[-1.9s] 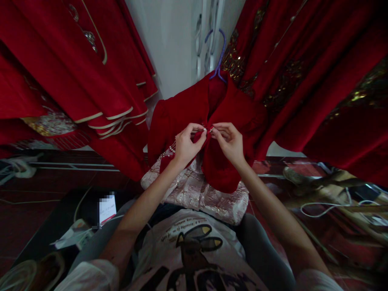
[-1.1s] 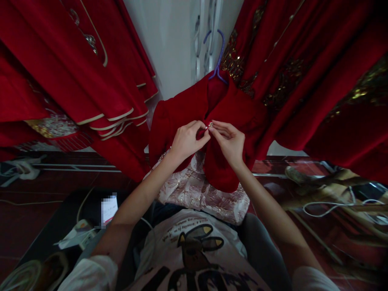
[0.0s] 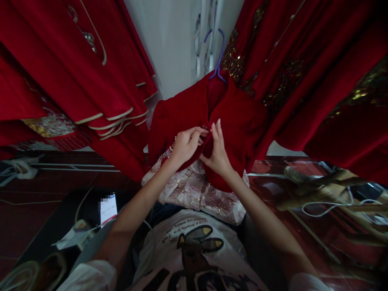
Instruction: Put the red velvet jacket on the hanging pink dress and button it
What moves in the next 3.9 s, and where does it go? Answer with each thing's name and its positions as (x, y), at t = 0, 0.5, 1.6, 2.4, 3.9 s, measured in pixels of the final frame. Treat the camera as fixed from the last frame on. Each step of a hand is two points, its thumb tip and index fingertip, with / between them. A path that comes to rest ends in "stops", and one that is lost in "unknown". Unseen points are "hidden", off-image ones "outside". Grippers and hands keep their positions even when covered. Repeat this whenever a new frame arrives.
left hand: (200, 130)/(209, 134) (196, 133)/(204, 140) (180, 145)/(178, 138) (185, 140)/(185, 136) (182, 168)/(180, 163)
right hand: (202, 150)/(210, 124) (227, 148)/(227, 142) (189, 157)/(191, 152) (190, 137)/(188, 134) (198, 162)/(198, 161)

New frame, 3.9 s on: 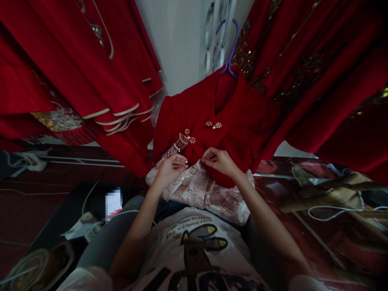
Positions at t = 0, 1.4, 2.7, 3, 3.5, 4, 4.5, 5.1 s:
left hand: (188, 167)/(185, 161) (172, 155)/(172, 149) (190, 164)/(187, 163) (181, 142)/(191, 135) (190, 140)/(192, 139) (212, 131)/(215, 123) stops
right hand: (204, 161)/(204, 160) (204, 151)/(202, 150) (192, 165)/(194, 164) (201, 173)/(201, 171) (201, 171)/(200, 170) (210, 181)/(210, 179) (222, 175)/(217, 171) (221, 169)/(218, 166)

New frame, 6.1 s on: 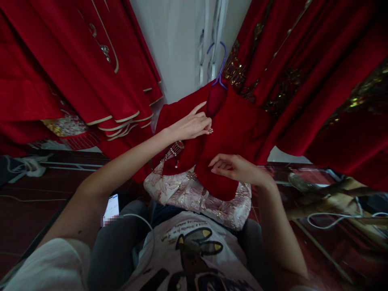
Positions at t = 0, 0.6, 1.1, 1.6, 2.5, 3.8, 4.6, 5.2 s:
red velvet jacket: (209, 135) (209, 136) (210, 134) (210, 134) (211, 134) (208, 116) (194, 117) (188, 120)
pink brocade dress: (196, 195) (196, 195) (196, 195) (196, 195) (196, 195) (196, 195) (205, 170) (205, 170)
left hand: (210, 133)/(208, 131) (207, 132)/(208, 127) (208, 131)/(208, 129) (210, 131)/(208, 130) (210, 128)/(213, 131) (182, 101)/(186, 97) (180, 115)/(180, 98) (174, 115)/(177, 110)
right hand: (213, 170)/(210, 168) (213, 171)/(210, 169) (212, 171)/(209, 168) (211, 169)/(209, 167) (218, 134)/(218, 123) (236, 108)/(248, 110) (262, 100)/(259, 113) (265, 98)/(262, 111)

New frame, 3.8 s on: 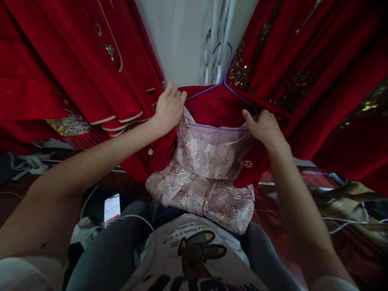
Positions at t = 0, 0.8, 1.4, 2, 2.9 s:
red velvet jacket: (212, 117) (198, 119) (192, 121) stops
left hand: (187, 102)/(191, 98) (183, 116)/(183, 99) (178, 116)/(180, 110) (174, 98)/(179, 111) (175, 112)/(176, 109)
right hand: (241, 110)/(253, 112) (268, 102)/(265, 115) (271, 100)/(268, 114) (268, 99)/(264, 111) (279, 118)/(273, 112)

